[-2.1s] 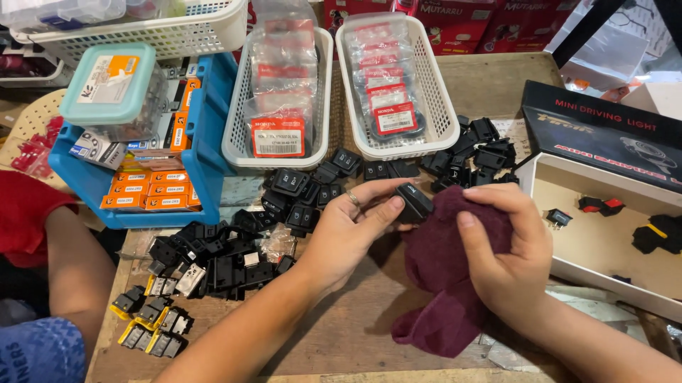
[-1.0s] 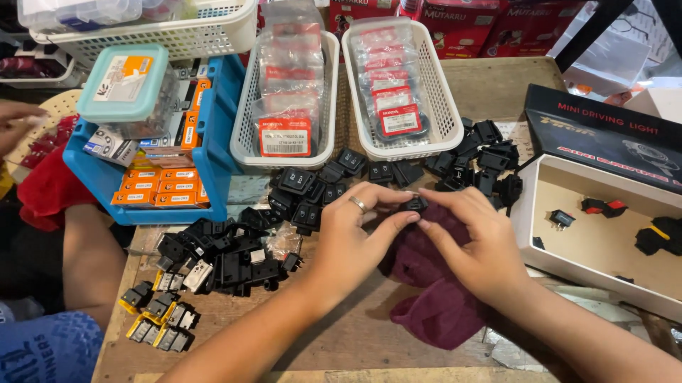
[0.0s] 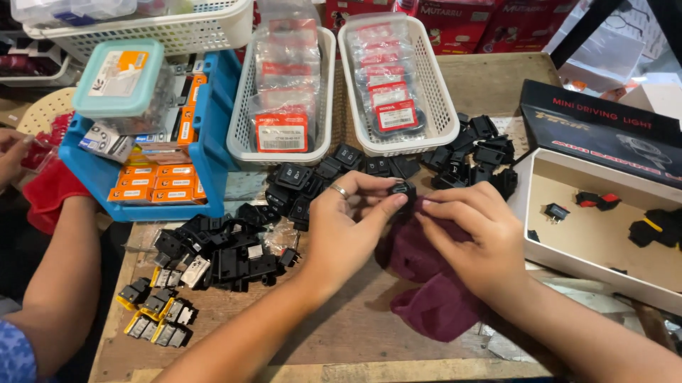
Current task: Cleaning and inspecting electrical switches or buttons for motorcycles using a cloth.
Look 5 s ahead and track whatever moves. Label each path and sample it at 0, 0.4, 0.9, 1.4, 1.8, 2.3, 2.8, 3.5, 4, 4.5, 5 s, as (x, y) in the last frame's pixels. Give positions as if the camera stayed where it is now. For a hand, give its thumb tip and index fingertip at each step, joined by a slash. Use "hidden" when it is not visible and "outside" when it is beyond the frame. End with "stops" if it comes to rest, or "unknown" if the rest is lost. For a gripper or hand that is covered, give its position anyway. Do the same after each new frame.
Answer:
black rocker switch: (403, 194) (407, 199) (403, 202) (390, 192) (394, 180) (397, 187) (409, 200) (419, 211) (423, 208) (418, 205) (417, 202)
maroon cloth: (435, 271) (432, 273) (427, 268) (420, 274) (421, 269) (425, 273) (436, 270) (441, 284) stops
left hand: (402, 201)/(393, 185) (407, 210)/(400, 196) (399, 225)/(400, 185) (384, 214)/(391, 180) (384, 206)/(384, 167) (393, 205)/(393, 171) (405, 219)/(400, 190) (410, 218)/(423, 200) (418, 231)/(432, 190) (423, 218)/(432, 189) (421, 218)/(429, 190)
right hand: (423, 212)/(426, 208) (425, 218)/(434, 210) (423, 204)/(429, 196) (416, 224)/(404, 202) (423, 221)/(416, 200) (428, 220)/(425, 193) (439, 206)/(426, 190) (438, 211)/(416, 201) (439, 205)/(429, 213) (436, 203)/(431, 210) (434, 205)/(430, 212)

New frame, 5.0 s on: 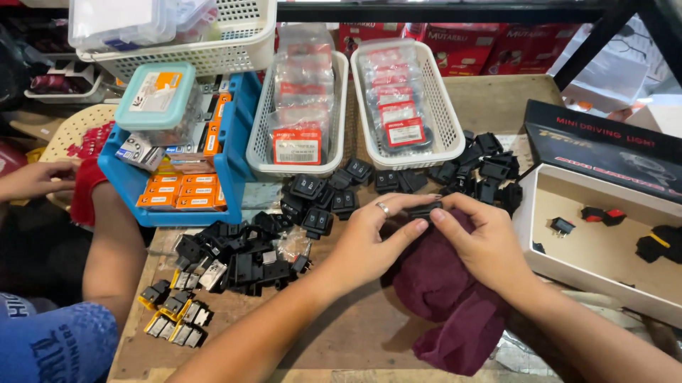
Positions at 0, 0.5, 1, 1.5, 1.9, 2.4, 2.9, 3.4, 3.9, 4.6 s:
black rocker switch: (422, 211) (429, 211) (413, 213) (410, 207) (419, 198) (418, 208) (421, 202) (412, 197) (412, 203) (420, 216)
left hand: (426, 224)/(434, 198) (418, 236)/(426, 197) (412, 233)/(422, 193) (411, 228)/(413, 181) (421, 220)/(400, 164) (424, 222)/(432, 181) (423, 223)/(428, 179) (422, 212)/(419, 181) (420, 216)/(417, 187) (430, 228)/(432, 207)
right hand: (438, 214)/(435, 221) (427, 228)/(431, 218) (454, 227)/(473, 198) (425, 241)/(430, 207) (421, 231)/(433, 194) (422, 233)/(440, 198) (420, 231)/(437, 197) (424, 225)/(435, 204) (423, 230)/(429, 209) (440, 225)/(430, 206)

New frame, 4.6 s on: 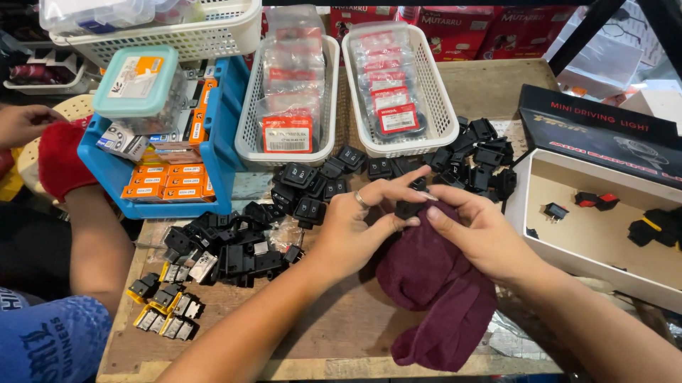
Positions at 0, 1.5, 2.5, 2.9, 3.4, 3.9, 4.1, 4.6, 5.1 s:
maroon cloth: (437, 283) (427, 268) (430, 273) (431, 275) (430, 275) (428, 268) (430, 268) (430, 272) (433, 274)
left hand: (421, 219)/(423, 197) (416, 212)/(415, 188) (415, 218)/(410, 194) (411, 223)/(412, 193) (407, 228)/(411, 192) (409, 219)/(411, 178) (410, 216)/(409, 169) (413, 222)/(408, 186) (412, 224)/(411, 186)
right hand: (433, 216)/(422, 196) (413, 227)/(414, 188) (421, 228)/(432, 206) (420, 224)/(429, 206) (418, 221)/(425, 199) (408, 241)/(415, 186) (414, 242)/(422, 173) (420, 224)/(417, 182) (425, 216)/(411, 187)

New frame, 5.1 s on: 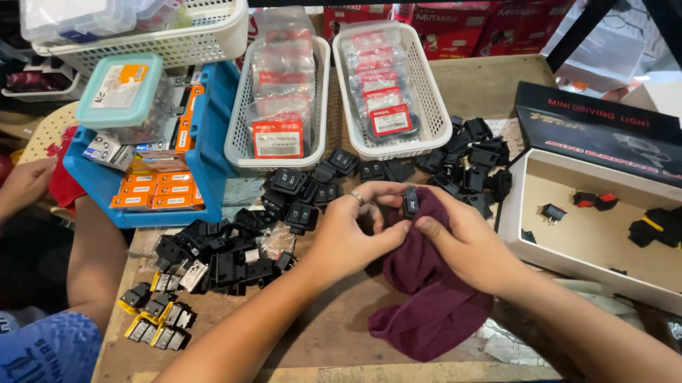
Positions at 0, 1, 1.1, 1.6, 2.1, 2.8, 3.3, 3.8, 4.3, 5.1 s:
black rocker switch: (410, 202) (397, 209) (398, 210) (401, 208) (407, 206) (406, 204) (404, 205) (392, 194) (396, 193) (393, 201)
left hand: (406, 229)/(404, 189) (403, 237)/(400, 196) (401, 234)/(399, 196) (397, 230)/(398, 194) (397, 229)/(402, 192) (397, 228)/(389, 173) (396, 229)/(387, 183) (384, 216)/(357, 153) (393, 218)/(364, 168) (407, 218)/(395, 191)
right hand: (419, 220)/(405, 190) (400, 237)/(406, 186) (402, 236)/(408, 184) (408, 230)/(405, 191) (411, 223)/(406, 186) (415, 217)/(404, 182) (411, 219)/(401, 182) (413, 219)/(412, 174) (419, 231)/(445, 169) (427, 217)/(417, 207)

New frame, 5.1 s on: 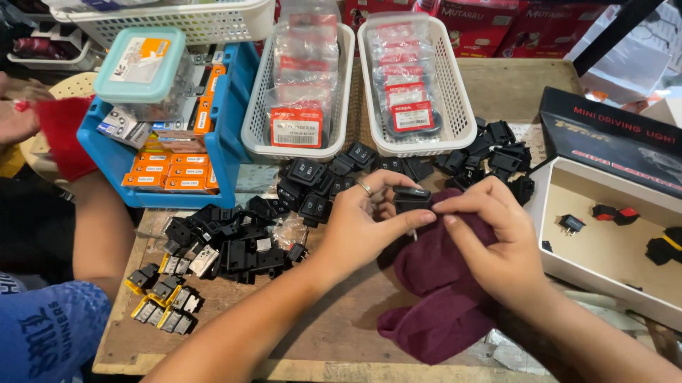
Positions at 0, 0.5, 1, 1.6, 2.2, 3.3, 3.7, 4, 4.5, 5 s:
black rocker switch: (411, 199) (420, 214) (424, 219) (424, 204) (421, 197) (422, 202) (424, 201) (436, 210) (438, 207) (440, 216)
left hand: (425, 218)/(414, 189) (425, 204)/(426, 194) (433, 214)/(434, 202) (429, 213)/(428, 188) (429, 214)/(419, 182) (428, 226)/(431, 187) (426, 218)/(431, 182) (438, 225)/(449, 180) (433, 227)/(443, 173) (435, 233)/(449, 185)
right hand: (445, 218)/(437, 207) (429, 234)/(438, 209) (434, 224)/(447, 217) (438, 212)/(462, 200) (438, 213)/(459, 180) (451, 219)/(456, 192) (447, 208)/(440, 189) (430, 232)/(439, 197) (440, 221)/(453, 202) (439, 226)/(452, 203)

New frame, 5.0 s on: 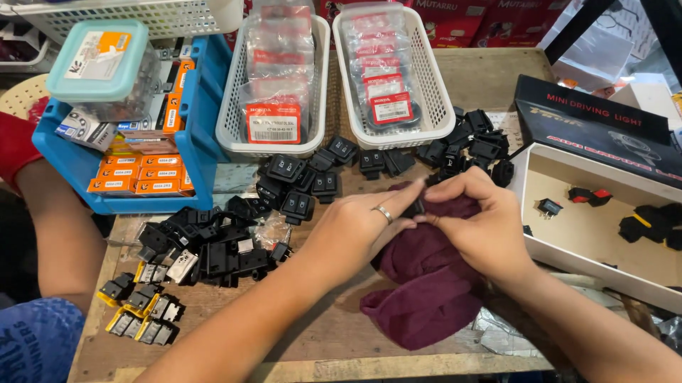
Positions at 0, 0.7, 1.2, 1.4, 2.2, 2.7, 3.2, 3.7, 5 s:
black rocker switch: (415, 206) (404, 195) (403, 181) (392, 170) (407, 193) (400, 194) (403, 194) (383, 178) (383, 187)
maroon cloth: (424, 271) (427, 266) (430, 252) (432, 238) (420, 260) (421, 255) (420, 254) (415, 257) (411, 263)
left hand: (411, 223)/(422, 175) (414, 221)/(407, 168) (395, 199)/(398, 154) (388, 191)/(385, 149) (401, 213)/(408, 172) (403, 213)/(400, 179) (402, 210)/(399, 179) (378, 182)/(373, 166) (378, 184)/(375, 172)
right hand: (415, 217)/(426, 193) (415, 222)/(435, 193) (444, 188)/(457, 187) (456, 185)/(477, 193) (416, 215)/(419, 200) (423, 208)/(426, 200) (426, 194)/(429, 188) (422, 197)/(426, 187) (410, 217)/(396, 189)

